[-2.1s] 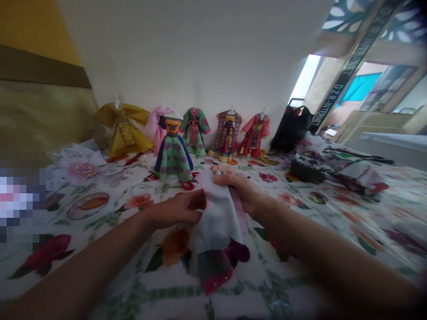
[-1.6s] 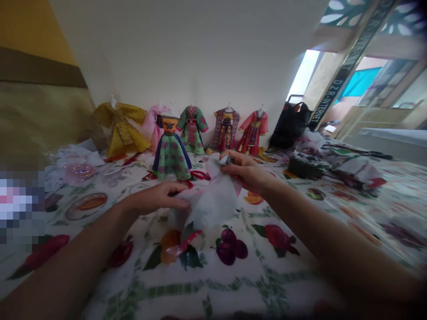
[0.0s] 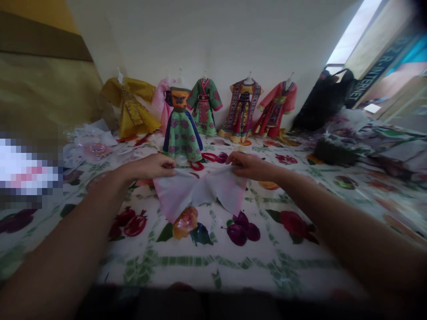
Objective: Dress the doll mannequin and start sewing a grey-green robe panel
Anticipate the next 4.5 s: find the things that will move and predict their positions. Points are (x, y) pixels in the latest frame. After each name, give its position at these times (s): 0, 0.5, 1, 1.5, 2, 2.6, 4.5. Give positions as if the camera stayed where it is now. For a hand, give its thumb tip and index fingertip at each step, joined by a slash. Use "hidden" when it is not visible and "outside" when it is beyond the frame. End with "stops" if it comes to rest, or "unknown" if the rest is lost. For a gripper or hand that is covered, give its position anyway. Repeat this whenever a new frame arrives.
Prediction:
grey-green doll robe with pink trim: (200, 188) (202, 194) (202, 195) (203, 192) (210, 175) (206, 191) (206, 194)
left hand: (177, 174)/(172, 175) (185, 176)/(179, 184) (178, 194)/(174, 190) (183, 185)/(186, 180) (184, 169)/(184, 166) (182, 186)/(181, 180) (195, 198)/(194, 199)
right hand: (237, 172)/(228, 166) (242, 184)/(226, 184) (222, 182)/(216, 180) (222, 191)/(218, 185) (239, 174)/(250, 166) (232, 178)/(228, 172) (217, 202)/(211, 206)

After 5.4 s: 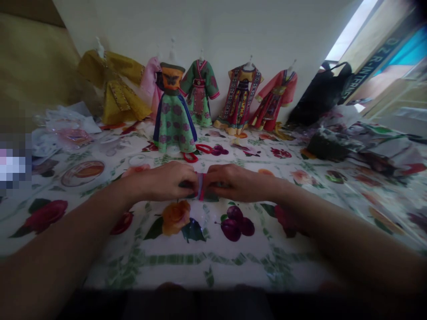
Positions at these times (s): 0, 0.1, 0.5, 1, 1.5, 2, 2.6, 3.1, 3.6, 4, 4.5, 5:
left hand: (194, 192)/(197, 197) (195, 196)/(197, 203) (194, 188)/(196, 192) (191, 190)/(187, 185) (194, 198)/(188, 188) (192, 175)/(192, 175) (190, 185)/(190, 185) (188, 155)/(187, 158) (192, 132)/(192, 138) (234, 138)/(227, 145) (195, 202)/(191, 198) (193, 199)/(191, 201)
right hand: (211, 191)/(203, 195) (211, 194)/(203, 197) (212, 194)/(204, 199) (211, 193)/(204, 193) (208, 203)/(197, 205) (214, 187)/(205, 190) (207, 193)/(198, 192) (214, 175)/(206, 181) (212, 185)/(204, 190) (208, 194)/(206, 200) (208, 193)/(203, 198) (206, 192)/(202, 198)

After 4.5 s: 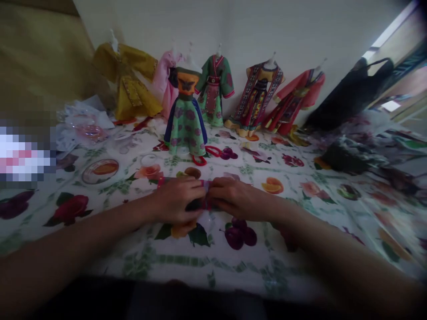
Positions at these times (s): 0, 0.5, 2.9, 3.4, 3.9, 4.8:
grey-green doll robe with pink trim: (206, 196) (206, 194) (205, 190) (206, 190) (206, 192) (170, 184)
right hand: (216, 202)/(210, 205) (214, 201)/(209, 205) (224, 211)/(194, 204) (221, 202)/(207, 210) (210, 198)/(206, 199) (135, 142)/(137, 139)

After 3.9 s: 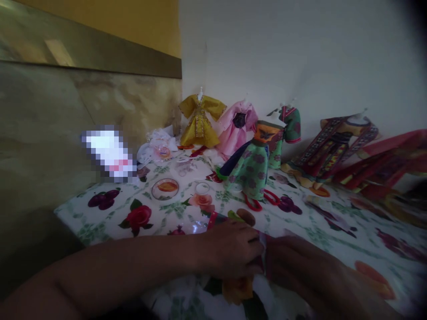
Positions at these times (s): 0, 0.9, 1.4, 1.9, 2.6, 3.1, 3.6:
grey-green doll robe with pink trim: (264, 249) (220, 222) stops
left hand: (264, 274)/(257, 251) (264, 271)/(256, 266) (268, 272)/(277, 270) (266, 269)/(275, 266) (263, 273)/(267, 271) (265, 272)/(269, 270) (266, 272)/(270, 268)
right hand: (278, 264)/(270, 262) (194, 168)/(195, 165) (190, 169)/(194, 165) (189, 167)/(192, 163) (189, 169)/(191, 161) (191, 170)/(192, 166) (187, 167)/(190, 163)

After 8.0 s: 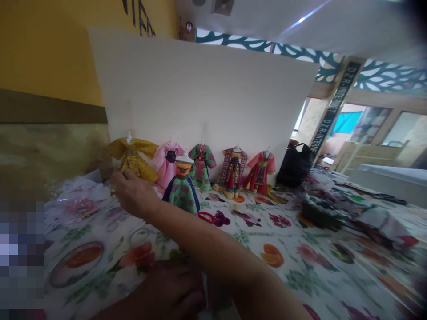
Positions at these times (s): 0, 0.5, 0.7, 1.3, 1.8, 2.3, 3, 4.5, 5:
clear plastic sheet with white dots: (117, 212) (183, 260) (204, 282) (212, 291) (208, 285) (201, 283) (198, 282) (200, 281) (199, 269)
left hand: (202, 294)/(201, 300) (189, 260)/(184, 267) (183, 241)/(187, 254) (200, 282)/(196, 286) (200, 272)/(193, 278) (201, 281)/(197, 277) (198, 279)/(193, 281) (197, 272)/(193, 277) (199, 257)/(193, 264)
right hand: (118, 187)/(111, 182) (188, 232)/(193, 229) (211, 252)/(215, 251) (214, 265)/(216, 263) (211, 273)/(210, 256) (206, 280)/(209, 275) (204, 292)/(208, 286) (205, 292)/(213, 289) (211, 276)/(220, 280)

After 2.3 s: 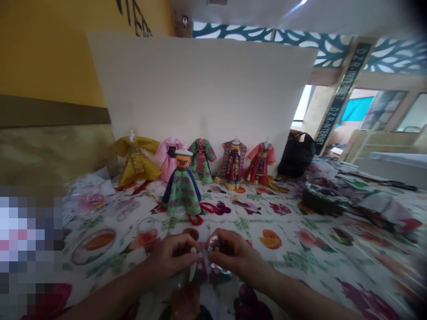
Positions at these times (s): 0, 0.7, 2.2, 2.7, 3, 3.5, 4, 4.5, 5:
clear plastic sheet with white dots: (202, 260) (199, 259) (201, 258) (200, 248) (204, 242) (193, 220) (189, 215) (192, 219) (194, 223)
left hand: (202, 257)/(199, 256) (199, 256)/(196, 259) (198, 250)/(196, 256) (199, 237)/(195, 244) (210, 240)/(204, 241) (194, 224)/(187, 220) (188, 218)/(184, 220) (192, 222)/(187, 222) (193, 223)/(185, 223)
right hand: (205, 255)/(209, 253) (204, 265)/(208, 262) (205, 266)/(213, 264) (210, 252)/(219, 257) (212, 247)/(218, 251) (216, 237)/(218, 243) (222, 227)/(224, 235) (249, 196)/(250, 204) (248, 197)/(250, 204)

